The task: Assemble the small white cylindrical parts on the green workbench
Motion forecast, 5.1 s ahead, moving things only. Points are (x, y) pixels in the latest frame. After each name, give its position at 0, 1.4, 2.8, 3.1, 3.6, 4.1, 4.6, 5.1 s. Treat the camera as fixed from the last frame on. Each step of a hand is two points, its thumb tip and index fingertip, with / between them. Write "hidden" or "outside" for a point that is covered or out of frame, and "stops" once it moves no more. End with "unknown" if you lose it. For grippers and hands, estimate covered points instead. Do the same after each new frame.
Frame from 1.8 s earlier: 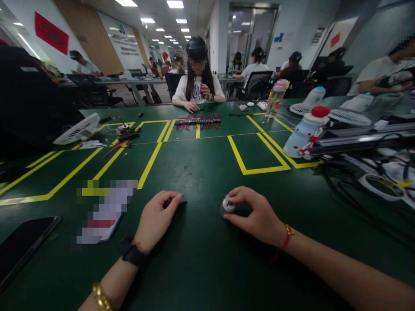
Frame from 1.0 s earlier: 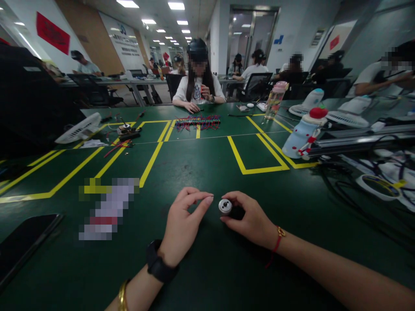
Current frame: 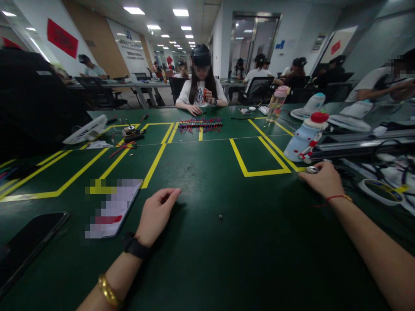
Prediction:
small metal cylinder with white cap: (311, 171) (309, 174) (264, 179) (226, 210) (227, 207) (248, 188) (310, 169) (308, 174)
tiny metal ring: (220, 217) hidden hidden hidden (215, 199) (220, 214) (220, 214) hidden
left hand: (181, 190)/(180, 193) (182, 192)/(181, 195) (188, 195)/(188, 198) (212, 208)/(216, 204) (213, 203)/(217, 201) (205, 203)/(206, 200) (186, 194)/(185, 195) (187, 194)/(186, 197)
right hand: (299, 172)/(312, 167) (318, 169)/(319, 168) (269, 187)/(268, 174) (228, 222)/(223, 206) (229, 217)/(225, 197) (248, 193)/(250, 181) (289, 171)/(303, 161) (255, 186)/(250, 184)

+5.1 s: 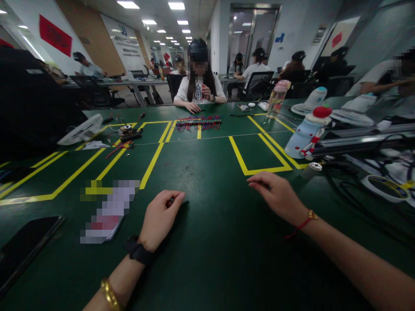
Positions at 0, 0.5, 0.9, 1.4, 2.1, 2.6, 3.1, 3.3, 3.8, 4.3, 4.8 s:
small metal cylinder with white cap: (311, 171) (311, 171) (311, 171) (311, 171) (260, 182) (225, 208) (225, 209) (225, 207) (235, 199) (312, 167) (308, 170)
tiny metal ring: hidden hidden hidden hidden hidden hidden hidden (216, 201) (219, 214) (220, 215) hidden
left hand: (186, 194)/(185, 197) (185, 195)/(185, 197) (185, 196)/(186, 197) (186, 196)/(186, 197) (192, 199)/(193, 201) (220, 208)/(225, 201) (224, 206)/(226, 204) (216, 204)/(217, 201) (218, 213)/(216, 206) (180, 189)/(180, 192) (181, 189)/(181, 193)
right hand: (255, 184)/(251, 182) (313, 162)/(314, 164) (316, 161)/(318, 162) (315, 165)/(318, 165) (264, 187)/(264, 175) (227, 219)/(227, 198) (225, 221)/(220, 200) (228, 218)/(223, 199) (237, 204)/(236, 188) (300, 166)/(315, 159) (237, 199)/(234, 198)

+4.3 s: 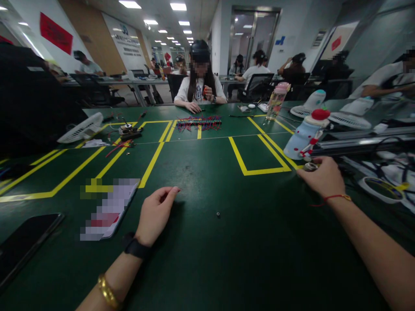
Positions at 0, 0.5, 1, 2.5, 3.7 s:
small metal cylinder with white cap: (309, 168) (306, 171) (306, 171) (234, 199) (226, 206)
left hand: (180, 188)/(180, 192) (180, 189)/(180, 193) (181, 190)/(181, 193) (182, 190)/(182, 193) (219, 213)/(221, 211)
right hand: (298, 168)/(312, 160) (236, 199)/(233, 198) (311, 164)/(312, 164) (239, 202)/(235, 189) (229, 215)/(223, 197)

